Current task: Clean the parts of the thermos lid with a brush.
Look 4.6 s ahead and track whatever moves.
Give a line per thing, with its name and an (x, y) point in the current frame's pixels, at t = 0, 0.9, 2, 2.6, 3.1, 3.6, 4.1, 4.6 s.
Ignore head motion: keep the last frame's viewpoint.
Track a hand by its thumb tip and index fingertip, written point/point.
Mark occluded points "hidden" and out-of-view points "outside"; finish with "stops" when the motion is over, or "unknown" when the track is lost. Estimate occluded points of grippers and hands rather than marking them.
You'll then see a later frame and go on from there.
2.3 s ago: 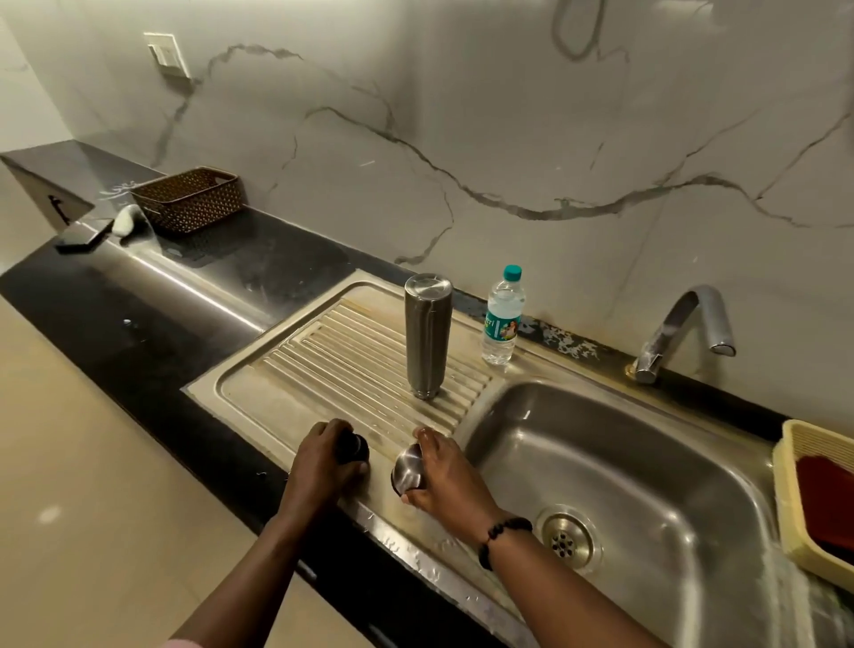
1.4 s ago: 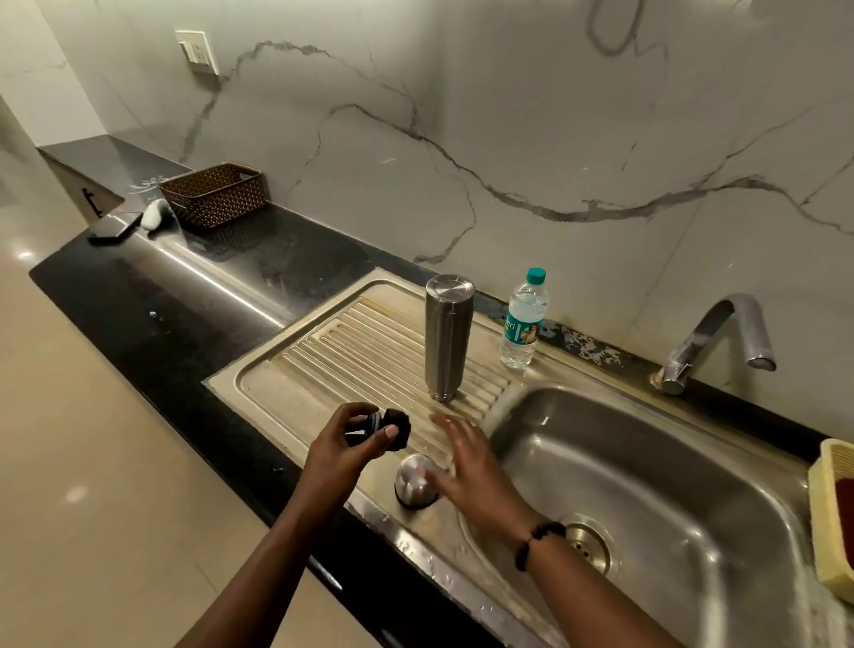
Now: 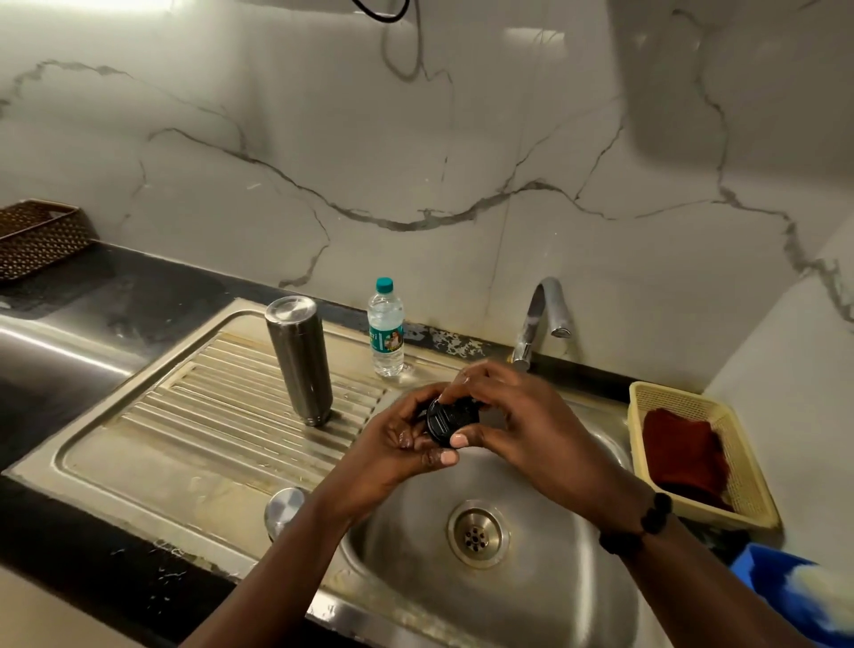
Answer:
black thermos stopper: (451, 420) (438, 395) (478, 412) (614, 489) (639, 486) (592, 432) (485, 383) (455, 369)
blue and white bottle brush: (827, 597) (827, 597) (827, 597) outside outside (811, 446) (593, 424) (554, 404)
left hand: (454, 457)/(452, 390) (451, 417)/(437, 362) (496, 442)/(479, 394) (626, 524)/(617, 474) (656, 519)/(641, 470) (605, 462)/(589, 413) (482, 385)/(484, 363) (449, 353)/(459, 343)
right hand: (453, 431)/(439, 395) (424, 422)/(439, 367) (484, 414)/(496, 387) (769, 570)/(726, 496) outside (765, 433)/(783, 414) (580, 442)/(585, 421) (547, 427)/(541, 412)

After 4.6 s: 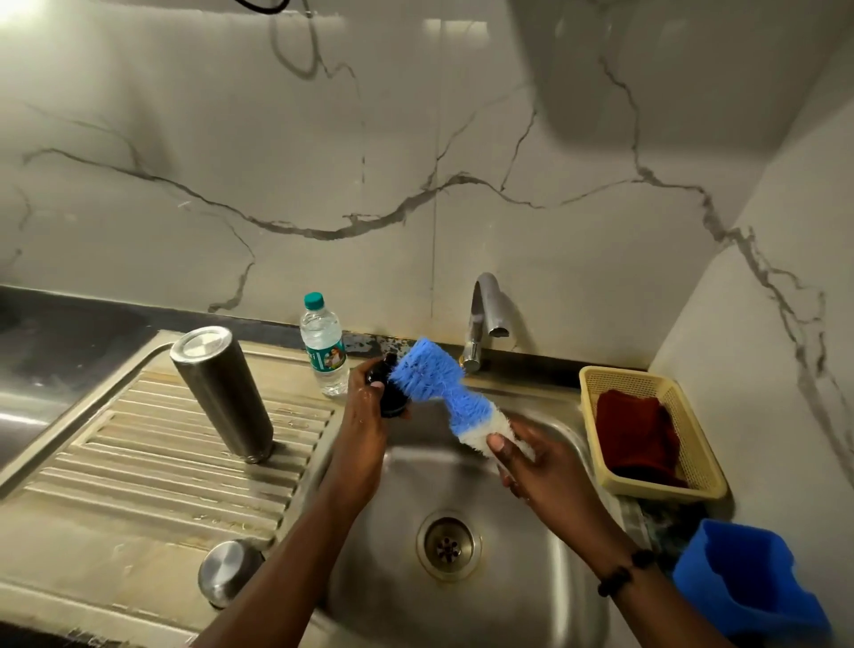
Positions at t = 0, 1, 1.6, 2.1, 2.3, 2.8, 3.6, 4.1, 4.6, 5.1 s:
blue and white bottle brush: (480, 422) (480, 410) (494, 394) (488, 394) (500, 396) (488, 394) (474, 407) (495, 398) (493, 396) (486, 395)
left hand: (378, 372)/(392, 357) (388, 381)/(408, 375) (391, 378)/(403, 379) (414, 401)/(396, 380) (420, 415)/(396, 378) (411, 412)/(382, 375) (416, 428)/(387, 380) (404, 388)/(387, 366) (403, 378)/(393, 366) (394, 380)/(397, 367)
right hand: (490, 435)/(485, 418) (483, 424)/(476, 408) (488, 418)/(491, 395) (481, 418)/(480, 395) (495, 416)/(497, 405) (484, 413)/(488, 397) (482, 418)/(487, 407) (497, 413)/(496, 415) (492, 413)/(496, 405) (482, 414)/(481, 404)

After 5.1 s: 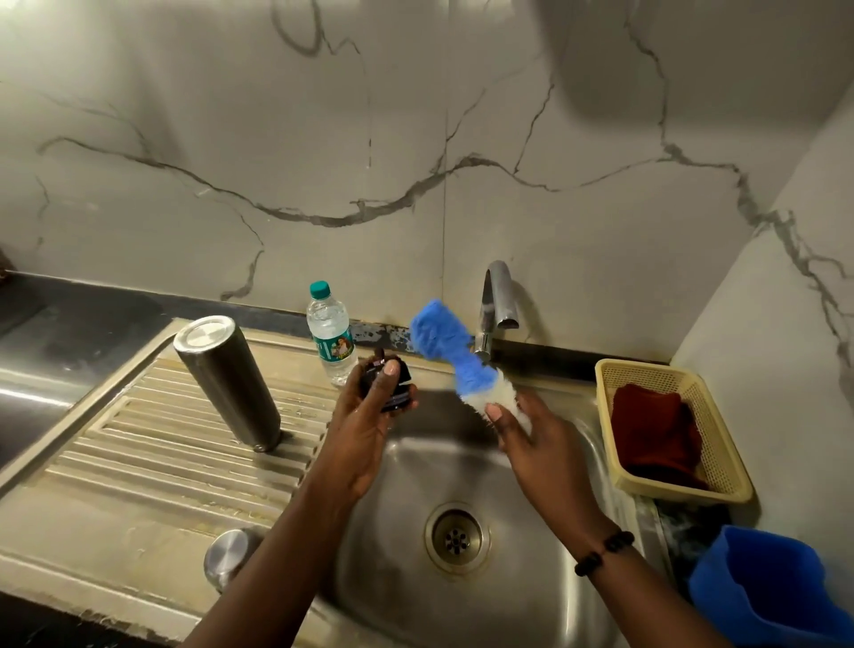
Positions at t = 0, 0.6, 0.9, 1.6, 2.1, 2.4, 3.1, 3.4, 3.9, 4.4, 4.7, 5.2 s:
black thermos stopper: (387, 382) (392, 383) (383, 389) (389, 399) (405, 382) (387, 375) (383, 361) (382, 356) (376, 365) (377, 397) (377, 413) (414, 418)
blue and white bottle brush: (488, 393) (476, 403) (488, 402) (488, 400) (484, 407) (476, 420) (476, 429) (471, 401) (462, 408) (478, 441) (477, 465) (498, 467)
left hand: (397, 373)/(402, 358) (380, 366)/(401, 363) (357, 365)/(394, 364) (368, 370)/(400, 378) (391, 371)/(397, 361) (379, 365)/(397, 365) (400, 380)/(396, 351) (403, 366)/(392, 351) (400, 383)/(378, 359) (408, 415)/(377, 385) (403, 436)/(375, 400) (427, 445)/(411, 396)
right hand: (489, 410)/(490, 398) (476, 415)/(479, 406) (487, 418)/(493, 417) (491, 411)/(498, 411) (487, 420)/(488, 410) (475, 435)/(486, 407) (479, 439)/(480, 437) (479, 416)/(474, 408) (466, 413)/(462, 416) (484, 448)/(481, 465) (482, 474)/(480, 496) (500, 473)/(509, 509)

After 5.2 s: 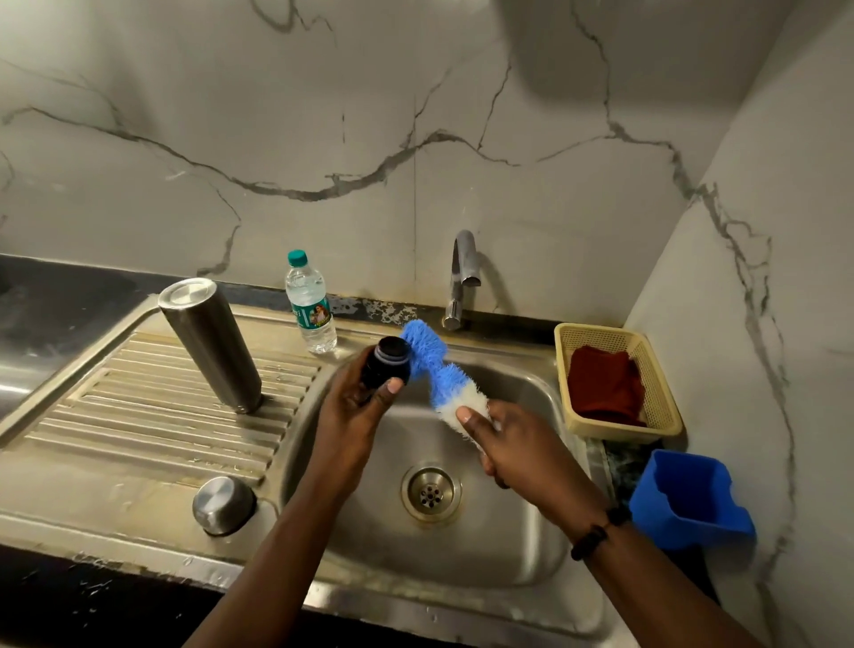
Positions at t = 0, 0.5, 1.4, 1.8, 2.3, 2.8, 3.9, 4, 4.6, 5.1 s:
black thermos stopper: (387, 363) (436, 345) (415, 300) (409, 314) (428, 309) (425, 322) (420, 345) (395, 336) (424, 347) (405, 321)
blue and white bottle brush: (460, 399) (487, 372) (488, 364) (480, 373) (493, 352) (484, 357) (477, 357) (479, 372) (478, 354) (485, 346)
left hand: (398, 386)/(384, 344) (432, 364)/(411, 337) (423, 310)/(407, 293) (405, 312)/(400, 300) (416, 296)/(422, 295) (401, 315)/(425, 308) (398, 310)/(430, 332) (378, 303)/(409, 326) (408, 297)/(437, 314) (379, 296)/(420, 302)
right hand: (463, 405)/(470, 434) (489, 375)/(490, 401) (490, 363)/(493, 387) (482, 375)/(485, 397) (493, 354)/(498, 377) (484, 360)/(487, 382) (477, 364)/(489, 381) (480, 377)/(498, 398) (476, 362)/(477, 355) (485, 365)/(484, 356)

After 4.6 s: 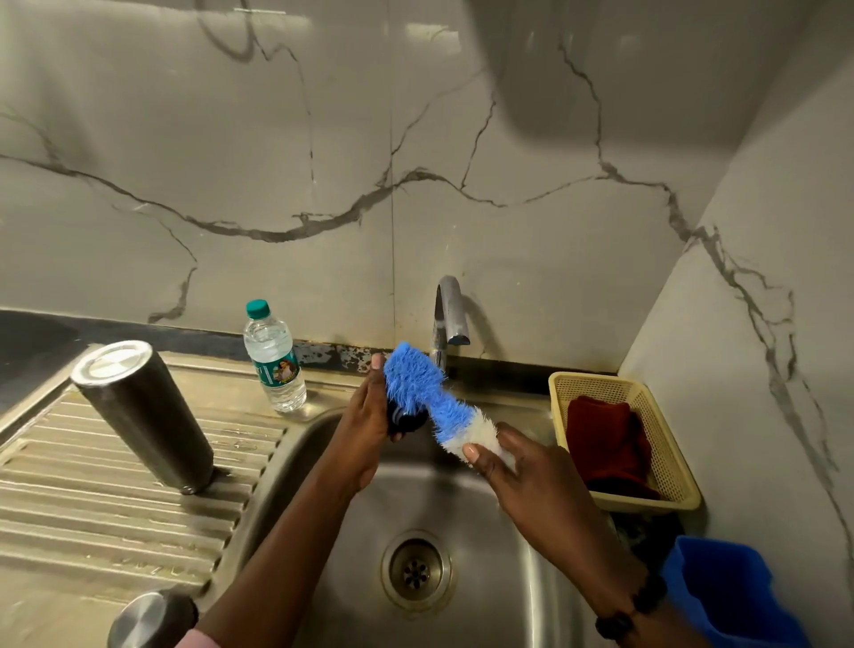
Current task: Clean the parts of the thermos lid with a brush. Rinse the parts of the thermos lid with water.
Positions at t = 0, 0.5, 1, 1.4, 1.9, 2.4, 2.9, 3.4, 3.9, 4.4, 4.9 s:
black thermos stopper: (404, 417) (381, 385) (384, 397) (393, 404) (391, 418) (404, 422) (504, 505) (554, 530) (493, 515) (402, 439) (388, 413)
blue and white bottle brush: (468, 433) (477, 426) (465, 425) (491, 413) (475, 445) (516, 426) (713, 506) outside (758, 531) stops
left hand: (384, 359)/(419, 374) (350, 357)/(399, 361) (354, 363)/(394, 373) (415, 406)/(393, 384) (425, 435)/(403, 394) (439, 454)/(386, 383) (528, 543)/(510, 482) (584, 569)/(562, 502) (526, 538)/(498, 489) (423, 447)/(391, 416) (410, 418)/(379, 392)
right hand: (467, 444)/(467, 430) (478, 449)/(476, 434) (473, 441)/(471, 425) (497, 433)/(497, 422) (480, 452)/(485, 437) (513, 434)/(524, 416) (717, 496)/(686, 469) (842, 506)/(812, 509) (615, 497)/(602, 459) (452, 421)/(465, 375) (440, 367)/(437, 358)

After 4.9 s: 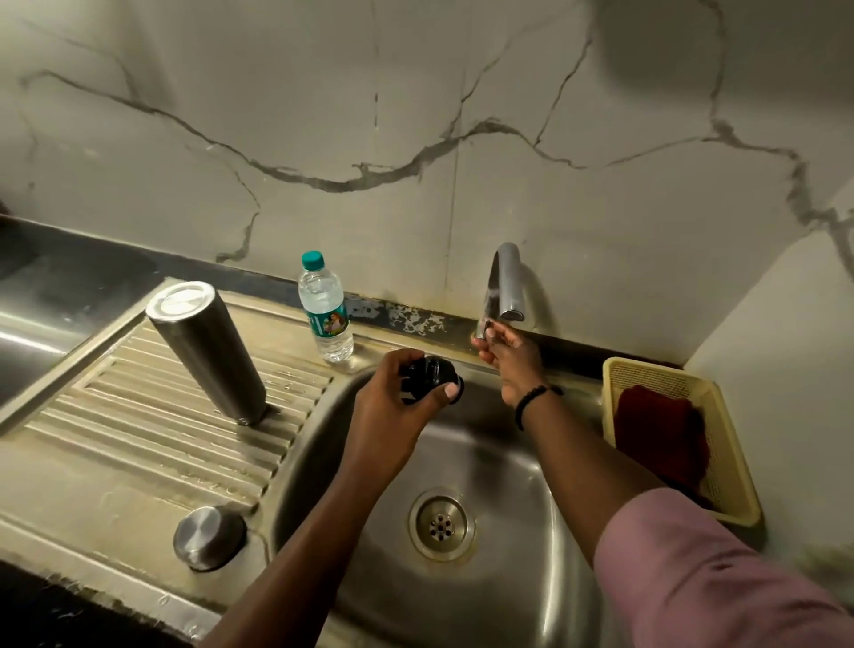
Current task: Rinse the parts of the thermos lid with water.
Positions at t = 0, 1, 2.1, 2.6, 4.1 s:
black thermos stopper: (430, 379) (453, 387) (469, 372) (470, 368) (472, 376)
left hand: (451, 387)/(423, 357) (473, 391)/(450, 373) (463, 370)/(464, 368) (486, 377)/(469, 351) (454, 368)/(466, 373)
right hand: (486, 337)/(485, 327) (487, 388)/(478, 366) (494, 369)/(489, 360) (493, 366)/(483, 341) (493, 356)/(492, 347)

